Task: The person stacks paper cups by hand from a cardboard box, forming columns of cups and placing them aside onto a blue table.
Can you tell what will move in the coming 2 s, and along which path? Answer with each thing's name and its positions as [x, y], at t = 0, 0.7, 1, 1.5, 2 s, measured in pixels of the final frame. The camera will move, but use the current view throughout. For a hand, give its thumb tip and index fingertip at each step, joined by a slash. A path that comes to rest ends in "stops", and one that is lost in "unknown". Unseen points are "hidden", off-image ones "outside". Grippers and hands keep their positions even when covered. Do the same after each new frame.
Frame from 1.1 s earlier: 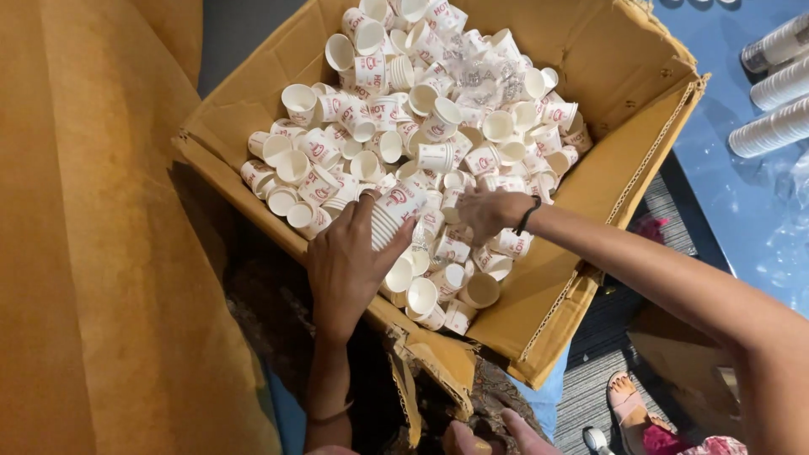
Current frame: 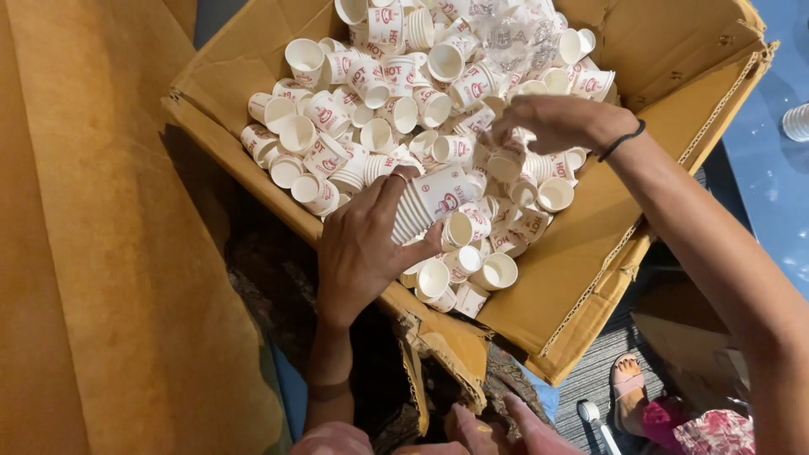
stack of nested paper cups: [427, 205] [414, 196] [416, 185] [428, 204] [423, 193]
white paper cup with red print: [504, 162] [441, 170] [439, 156] hidden hidden
white paper cup with red print: hidden hidden [466, 230] [459, 184] [453, 168]
left hand: [446, 232]/[410, 174] [440, 221]/[396, 154] [432, 205]/[392, 150] [440, 227]/[401, 170] [442, 214]/[410, 153]
right hand: [521, 136]/[487, 132] [452, 183]/[422, 119] [475, 247]/[459, 218] [464, 207]/[435, 164] [521, 236]/[521, 210]

